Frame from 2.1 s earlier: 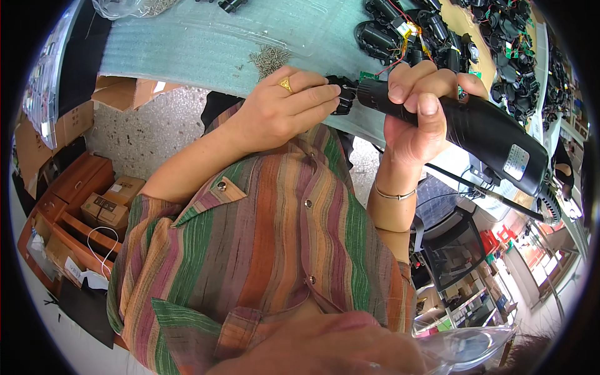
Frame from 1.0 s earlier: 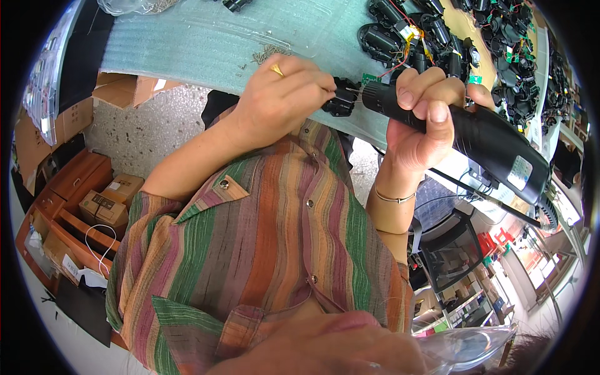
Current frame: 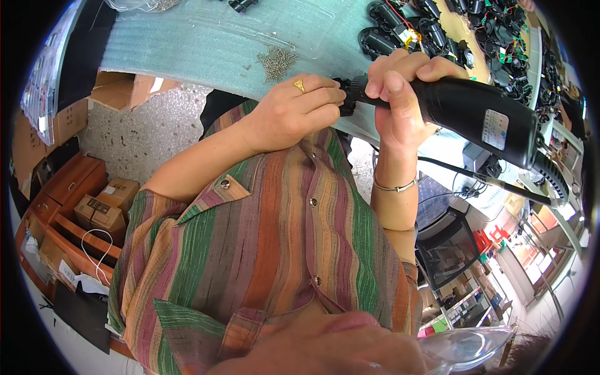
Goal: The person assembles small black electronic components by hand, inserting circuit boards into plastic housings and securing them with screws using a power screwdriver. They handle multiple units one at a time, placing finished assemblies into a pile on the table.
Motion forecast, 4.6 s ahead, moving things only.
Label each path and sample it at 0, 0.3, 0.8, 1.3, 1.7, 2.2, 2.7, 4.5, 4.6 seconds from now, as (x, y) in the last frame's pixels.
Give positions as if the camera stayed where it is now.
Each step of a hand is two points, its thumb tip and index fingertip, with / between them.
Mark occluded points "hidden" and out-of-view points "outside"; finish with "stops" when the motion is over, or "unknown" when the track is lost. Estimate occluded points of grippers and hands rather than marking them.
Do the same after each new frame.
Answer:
black electric screwdriver: (450, 105) (449, 113) (460, 121) (464, 141) (461, 142) (457, 140) (444, 136) (508, 197) (509, 196)
left hand: (328, 116)/(328, 109) (331, 110)/(335, 104) (305, 69)/(306, 68) (324, 80)/(330, 70) (325, 85)/(330, 75) (324, 109)/(340, 82) (322, 108)/(339, 87) unknown
right hand: (389, 73)/(426, 68) (392, 83)/(436, 70) (429, 90)/(468, 80) (446, 121)/(489, 101) (442, 121)/(487, 99) (425, 122)/(467, 91) (403, 117)/(448, 87) (497, 191)/(516, 181) (498, 192)/(516, 183)

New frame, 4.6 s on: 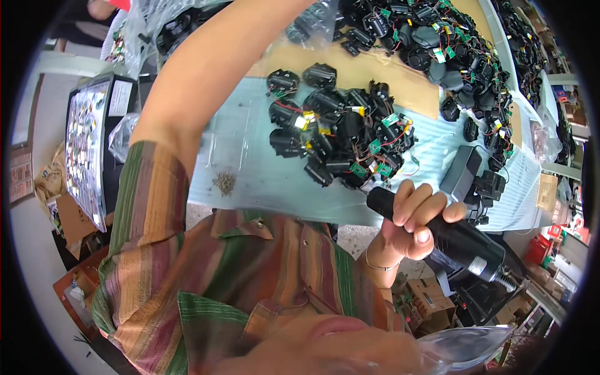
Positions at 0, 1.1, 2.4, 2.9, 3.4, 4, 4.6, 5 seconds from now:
black electric screwdriver: (442, 232) (443, 264) (276, 190) (275, 184) (276, 212) (286, 213) (292, 210) (310, 204)
black plastic housing with wired battery: hidden (382, 70) (268, 195) (268, 195) (268, 195) (268, 195) (269, 196) (278, 193)
left hand: outside (373, 87)/(394, 74) (254, 194)/(248, 183) (255, 191)/(250, 173) (262, 187)/(258, 178) (264, 188)/(260, 184) (272, 196)/(266, 184) (281, 210)/(276, 193)
right hand: (422, 234)/(453, 213) (423, 265)/(458, 248) (255, 180)/(277, 150) (249, 176)/(268, 149) (268, 201)/(281, 175) (268, 205)/(297, 168) (269, 205)/(303, 149) (284, 193)/(316, 150)

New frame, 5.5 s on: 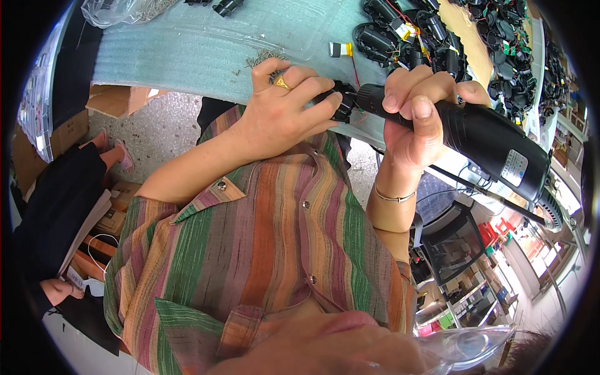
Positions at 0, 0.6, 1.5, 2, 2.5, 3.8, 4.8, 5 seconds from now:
black electric screwdriver: (459, 127) (453, 129) (432, 138) (379, 98) (429, 112) (459, 138) (446, 150) (445, 148)
left hand: (326, 123)/(334, 102) (329, 124)/(336, 101) (302, 125)/(298, 102) (284, 110)/(273, 77) (298, 86)/(295, 74) (318, 86)/(323, 78) (311, 98)/(337, 96) (313, 98)/(336, 95)
right hand: (420, 103)/(475, 79) (414, 102)/(465, 89) (399, 120)/(465, 73) (319, 86)/(380, 36) (411, 93)/(466, 53) (443, 121)/(498, 85) (415, 131)/(475, 92) (413, 128)/(473, 89)

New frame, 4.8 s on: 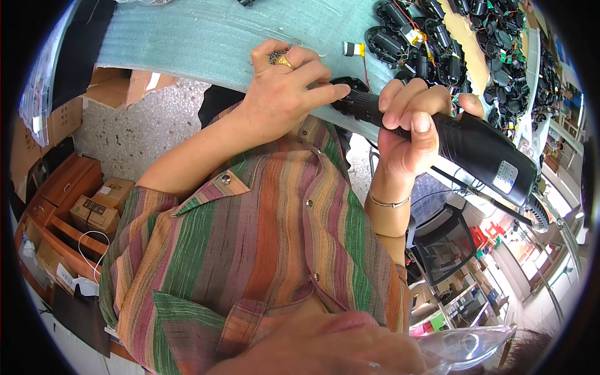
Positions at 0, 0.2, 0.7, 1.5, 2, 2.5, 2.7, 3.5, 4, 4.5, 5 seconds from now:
black electric screwdriver: (452, 141) (451, 139) (449, 139) (443, 150) (492, 196) (493, 196) (493, 199) (476, 235) (469, 192) (418, 133) (451, 170)
black plastic housing with wired battery: (347, 95) (347, 95) (347, 94) (350, 92) (388, 78) hidden hidden hidden hidden hidden hidden
black plastic housing with circuit board: hidden hidden hidden hidden hidden hidden hidden (425, 73) (344, 89) stops
left hand: (317, 93)/(343, 92) (319, 94)/(342, 91) (326, 108)/(344, 90) (334, 104)/(345, 86) (360, 91)/(370, 62) unknown
right hand: (425, 122)/(477, 90) (423, 120)/(475, 88) (420, 118)/(474, 89) (388, 107)/(444, 91) (497, 191)/(519, 188) (489, 182)/(510, 178) (489, 185)/(510, 182) (476, 224)/(504, 217) (468, 176)/(503, 153) (373, 101)/(426, 76) (438, 150)/(495, 121)

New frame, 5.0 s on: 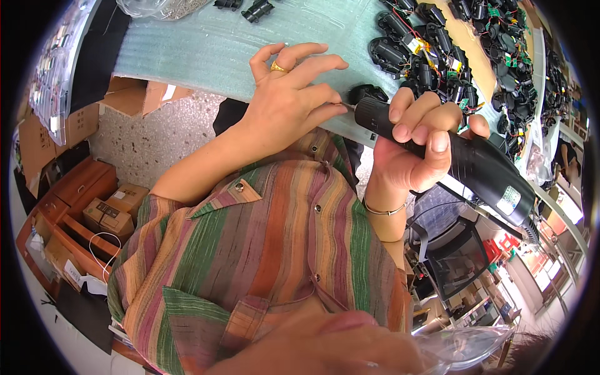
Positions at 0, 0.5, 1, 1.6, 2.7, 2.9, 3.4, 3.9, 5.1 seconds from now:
black electric screwdriver: (456, 157) (474, 161) (484, 162) (488, 151) (470, 115) (464, 115) (447, 81) (440, 59) (477, 106)
black plastic housing with circuit board: (367, 97) (367, 97) (367, 97) (367, 103) (371, 104) (371, 104) (363, 106) stops
left hand: (332, 113)/(328, 102) (346, 105)/(348, 96) (354, 109)/(361, 99) (351, 122)/(365, 102) (349, 118)/(362, 104) (349, 118)/(363, 104) (341, 125)/(359, 109) (346, 123)/(358, 104) (328, 74)/(327, 47)
right hand: (444, 139)/(489, 115) (463, 143)/(510, 124) (475, 149)/(524, 129) (482, 133)/(518, 111) (435, 86)/(466, 85) (427, 86)/(460, 82) (408, 48)/(457, 28) (384, 18)/(430, 4) (466, 77)/(490, 59)

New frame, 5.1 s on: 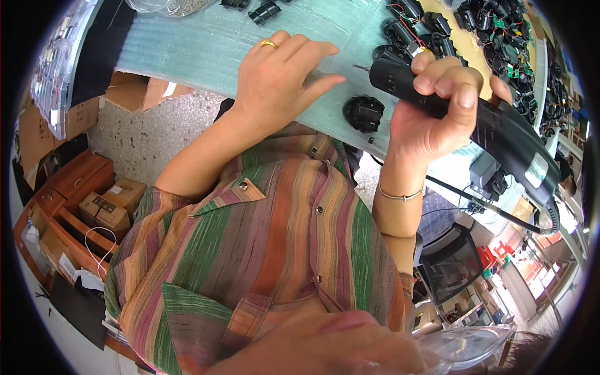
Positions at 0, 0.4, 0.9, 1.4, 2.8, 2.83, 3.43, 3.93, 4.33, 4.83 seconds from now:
black electric screwdriver: (478, 118) (464, 72) (456, 52) (490, 135) (462, 159) (462, 158) (446, 164) (461, 161) (499, 212) (498, 210)
black plastic housing with circuit board: (364, 113) (364, 113) (364, 113) (364, 113) (365, 113) (365, 113) (365, 116) (370, 109) (517, 58) hidden
left hand: (331, 78)/(331, 52) (305, 65)/(301, 41) (315, 54)/(315, 25) (345, 76)/(351, 62) (345, 127)/(366, 109) (344, 126)/(366, 109) (345, 128)/(364, 111) (353, 123)/(368, 107) (501, 51)/(485, 26) unknown
right hand: (469, 90)/(493, 72) (432, 25)/(463, 29) (423, 7)/(458, 14) (483, 105)/(513, 87) (437, 143)/(479, 113) (435, 142)/(478, 112) (406, 139)/(450, 127) (437, 143)/(477, 121) (502, 213)/(520, 204) (496, 197)/(511, 194)

